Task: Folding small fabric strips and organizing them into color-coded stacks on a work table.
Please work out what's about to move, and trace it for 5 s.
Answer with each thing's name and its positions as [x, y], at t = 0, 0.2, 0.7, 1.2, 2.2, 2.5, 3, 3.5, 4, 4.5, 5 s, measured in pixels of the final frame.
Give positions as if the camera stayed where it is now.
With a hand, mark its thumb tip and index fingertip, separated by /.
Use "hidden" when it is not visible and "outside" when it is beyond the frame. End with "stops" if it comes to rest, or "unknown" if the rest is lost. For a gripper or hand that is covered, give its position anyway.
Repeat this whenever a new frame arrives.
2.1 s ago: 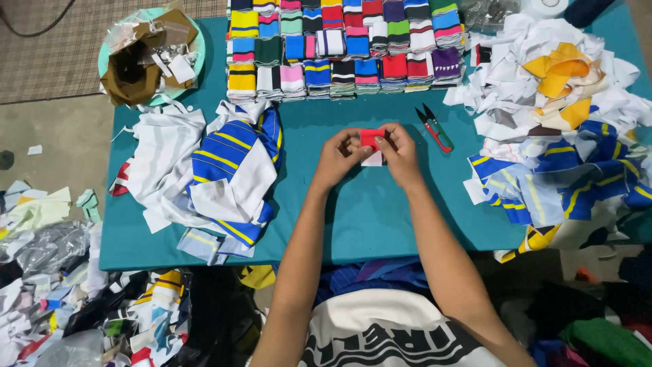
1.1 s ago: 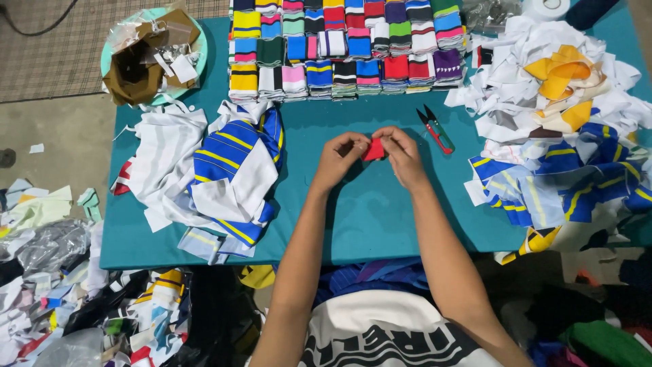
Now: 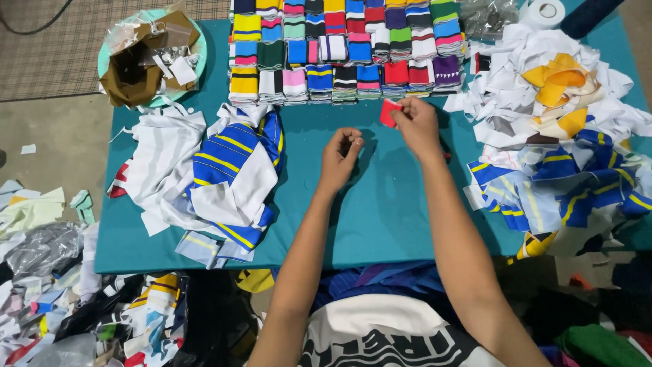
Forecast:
small red fabric piece: [390, 113] [381, 84] [369, 73] [363, 72] [367, 75] [364, 74] [367, 74] stops
brown and white fabric strip: [540, 141] [540, 141] [540, 141] [540, 141] [540, 141] [540, 141] [540, 141] [540, 141] [540, 141] [530, 138] [454, 156]
left hand: [359, 141]/[360, 135] [361, 142]/[363, 139] [358, 140]/[362, 140] [359, 140]/[361, 140] [359, 141]/[362, 138] [359, 141]/[362, 140] [360, 142]/[363, 142] [361, 143]/[364, 141] [361, 143]/[365, 141] [360, 143]/[365, 142] [368, 160]/[365, 159]
right hand: [392, 113]/[393, 109] [387, 81]/[387, 76] [375, 70]/[379, 74] [362, 77]/[361, 66] [376, 91]/[380, 84] [371, 81]/[373, 77] [364, 90]/[364, 71] [380, 143]/[384, 133] [490, 132]/[502, 125] [461, 144]/[485, 136] [365, 160]/[362, 152]

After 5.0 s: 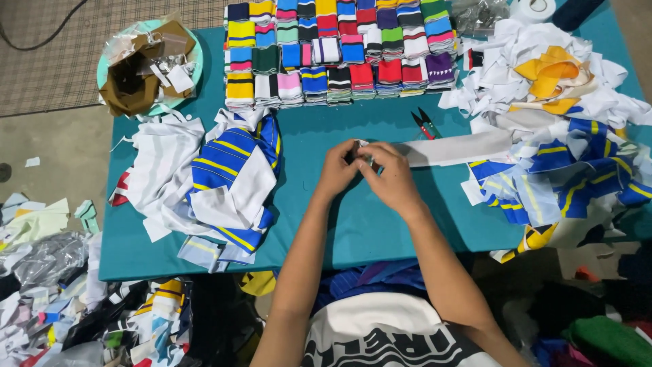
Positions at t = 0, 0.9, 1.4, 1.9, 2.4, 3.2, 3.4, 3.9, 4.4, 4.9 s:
brown and white fabric strip: [448, 151] [395, 161] [392, 152] [357, 136] [353, 143] [364, 159] [349, 152] [341, 159] [342, 170] [307, 169]
left hand: [364, 159]/[362, 158] [327, 133]/[314, 111] [344, 137]/[332, 168] [245, 119]/[254, 138] [247, 126]/[251, 136] [331, 152]/[331, 147] [303, 136]/[302, 137] [281, 127]/[284, 132] [307, 162]/[304, 142] [379, 156]/[386, 127]
right hand: [360, 159]/[357, 150] [387, 159]/[378, 167] [418, 150]/[415, 147] [454, 140]/[448, 141] [447, 153]/[450, 148] [417, 165]/[419, 172] [422, 157]/[425, 173] [411, 172]/[401, 172] [407, 165]/[405, 162] [422, 134]/[438, 123]

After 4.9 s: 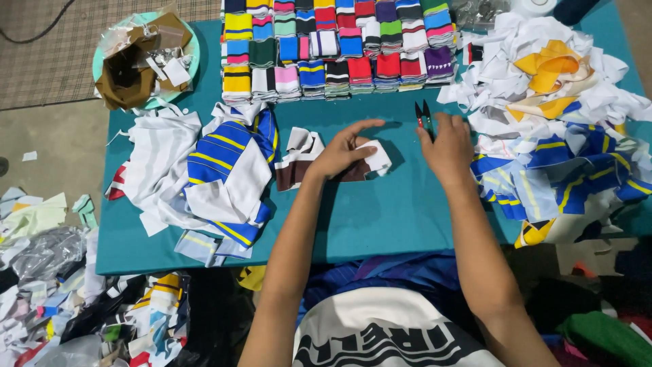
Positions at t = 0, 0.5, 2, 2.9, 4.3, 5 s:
red and green thread snips: [425, 122] [417, 123] [390, 139] [390, 138] [383, 138] [384, 141]
left hand: [377, 151]/[384, 122] [360, 139]/[353, 116] [362, 145]/[353, 114] stops
right hand: [421, 129]/[436, 118] [419, 128]/[419, 121] [383, 136]/[380, 147] [382, 136]/[379, 147] [375, 134]/[375, 150] [382, 139]/[379, 147]

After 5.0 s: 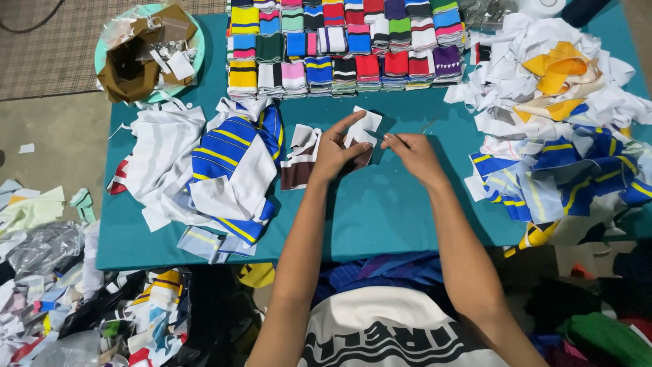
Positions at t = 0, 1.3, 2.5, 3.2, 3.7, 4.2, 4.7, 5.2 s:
brown and white fabric strip: [306, 160] [307, 161] [306, 161] [307, 159] [361, 163] [356, 144] [325, 159] [322, 154]
red and green thread snips: [397, 140] [397, 137] [399, 137] [418, 158] stops
small white fabric offcut: hidden [373, 124] [375, 126] [407, 112] hidden hidden hidden hidden
left hand: [370, 145]/[361, 111] [372, 152]/[366, 113] [372, 158]/[366, 115] [375, 155]/[372, 118] [384, 113]/[395, 99] [185, 126]/[183, 116] [390, 162]/[389, 165] [258, 139]/[260, 145]
right hand: [389, 138]/[385, 146] [381, 134]/[379, 148] [383, 132]/[384, 147] [423, 118]/[418, 118] [369, 164]/[367, 147] [431, 165]/[427, 148] [419, 150]/[411, 155] [429, 161]/[428, 161]

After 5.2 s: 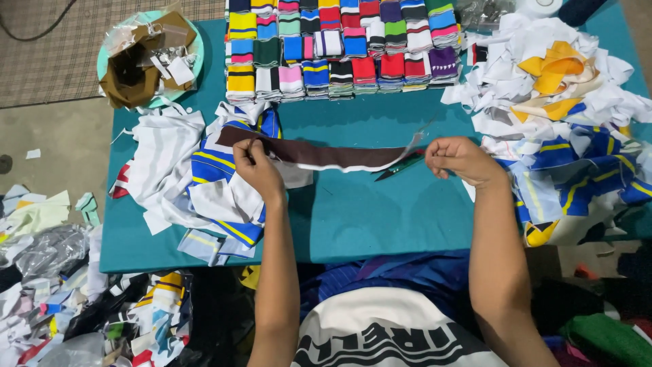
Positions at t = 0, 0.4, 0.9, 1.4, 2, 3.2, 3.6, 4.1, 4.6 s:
brown and white fabric strip: [321, 157] [292, 160] stops
red and green thread snips: [401, 164] [401, 164] [401, 164] [399, 171] [416, 171] [410, 168] [381, 167] [387, 183] [389, 171]
left hand: [257, 143]/[259, 148] [338, 156]/[345, 140] [353, 137]/[367, 131] [357, 149]/[348, 112] [360, 153]/[360, 137] [359, 149]/[356, 127] [362, 154]/[360, 128] [363, 157]/[362, 133] [364, 158]/[362, 133]
right hand: [427, 163]/[427, 162] [378, 155]/[389, 151] [378, 142]/[372, 138] [395, 171]/[391, 160] [405, 164]/[405, 165] [408, 158]/[404, 154] [376, 144]/[386, 167] [370, 145]/[384, 168] [373, 150]/[375, 166]

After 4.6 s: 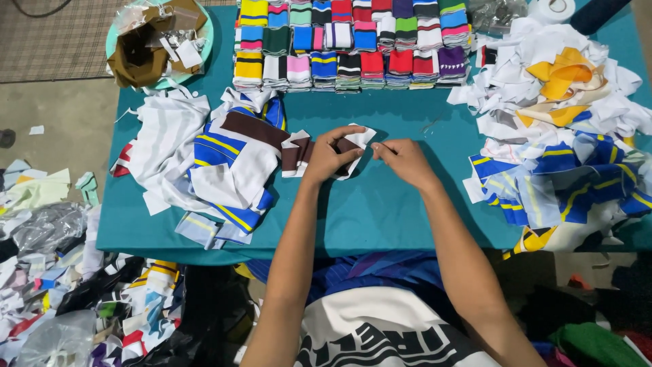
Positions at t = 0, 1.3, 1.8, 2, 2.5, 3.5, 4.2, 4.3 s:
red and green thread snips: [387, 149] [382, 147] [381, 146] [379, 145] [378, 144] stops
right hand: [375, 144]/[376, 161] [370, 144]/[371, 157] [369, 139]/[374, 159] [368, 139]/[374, 159] [363, 137]/[371, 159] stops

